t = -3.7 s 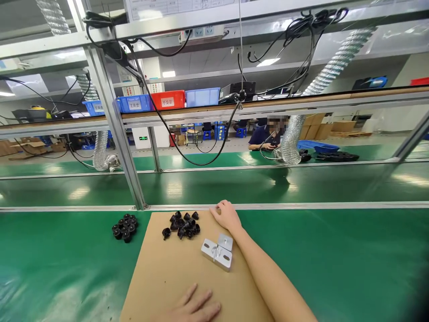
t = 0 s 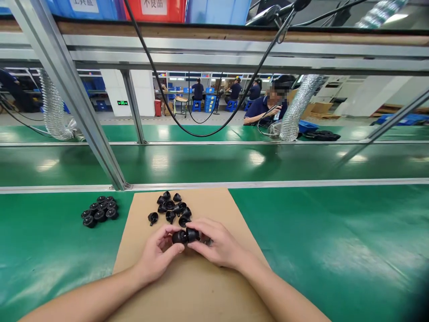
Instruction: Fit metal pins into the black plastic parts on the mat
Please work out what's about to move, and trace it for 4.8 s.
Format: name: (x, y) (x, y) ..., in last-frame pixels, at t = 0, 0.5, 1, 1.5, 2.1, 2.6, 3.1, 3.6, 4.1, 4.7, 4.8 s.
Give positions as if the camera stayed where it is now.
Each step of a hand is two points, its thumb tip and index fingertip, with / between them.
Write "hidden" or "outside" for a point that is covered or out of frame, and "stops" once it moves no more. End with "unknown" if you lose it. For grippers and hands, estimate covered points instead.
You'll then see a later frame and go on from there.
right hand: (192, 244)/(186, 228) (191, 244)/(184, 231) (190, 246)/(185, 232) (196, 240)/(185, 236) (194, 244)/(186, 238) (199, 238)/(187, 231) (190, 246)/(189, 242) (190, 240)/(190, 238) stops

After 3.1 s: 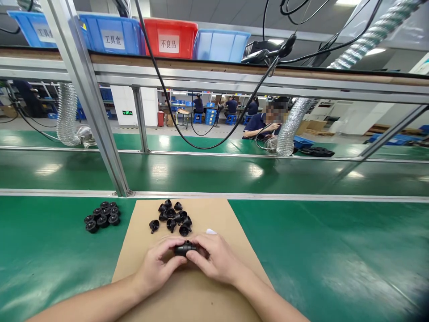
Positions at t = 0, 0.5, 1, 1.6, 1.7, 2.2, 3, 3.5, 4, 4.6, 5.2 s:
black plastic cup part with stem: (189, 248) (189, 243) (189, 243) (189, 241) (189, 241) (188, 241) (184, 237) (191, 236) (198, 234) (205, 233) (194, 248)
black plastic cylindrical cap: (180, 250) (180, 243) (180, 243) (181, 241) (181, 241) (180, 242) (180, 240) hidden hidden hidden hidden
slotted metal fixture block: (203, 255) (203, 255) (203, 255) (203, 255) (203, 255) (203, 255) (203, 255) (203, 255) (203, 255) (198, 259) (188, 257)
left hand: (183, 257)/(185, 243) (180, 251)/(180, 232) (177, 247)/(181, 235) (176, 246)/(179, 233) (177, 248)/(180, 234) (179, 249)/(181, 235) (181, 246)/(179, 231) (183, 242)/(180, 228) (200, 248)/(193, 224) (193, 273)/(196, 233) (185, 260)/(183, 228)
right hand: (191, 253)/(190, 250) (191, 247)/(191, 246) (192, 246)/(191, 246) (192, 246)/(191, 243) (192, 245)/(191, 244) (191, 246)/(191, 244) (191, 238)/(187, 234) (210, 230)/(210, 230) (206, 231)/(202, 231) (212, 226)/(206, 226) (200, 243)/(194, 242)

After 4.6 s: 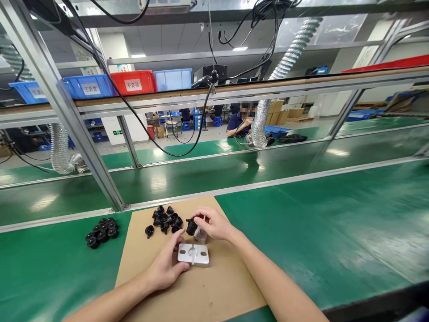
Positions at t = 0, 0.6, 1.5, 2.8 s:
black plastic cup part with stem: (192, 227) (183, 241) (183, 238) (183, 249)
slotted metal fixture block: (193, 254) (181, 249) (179, 251) (181, 253)
small square metal block: (200, 235) hidden hidden (197, 224)
left hand: (186, 263)/(185, 229) (175, 252)/(173, 227) (175, 247)/(171, 227) (177, 264)/(177, 235)
right hand: (195, 219)/(191, 221) (185, 235)/(181, 236) (183, 246)/(176, 232) (196, 235)/(191, 224)

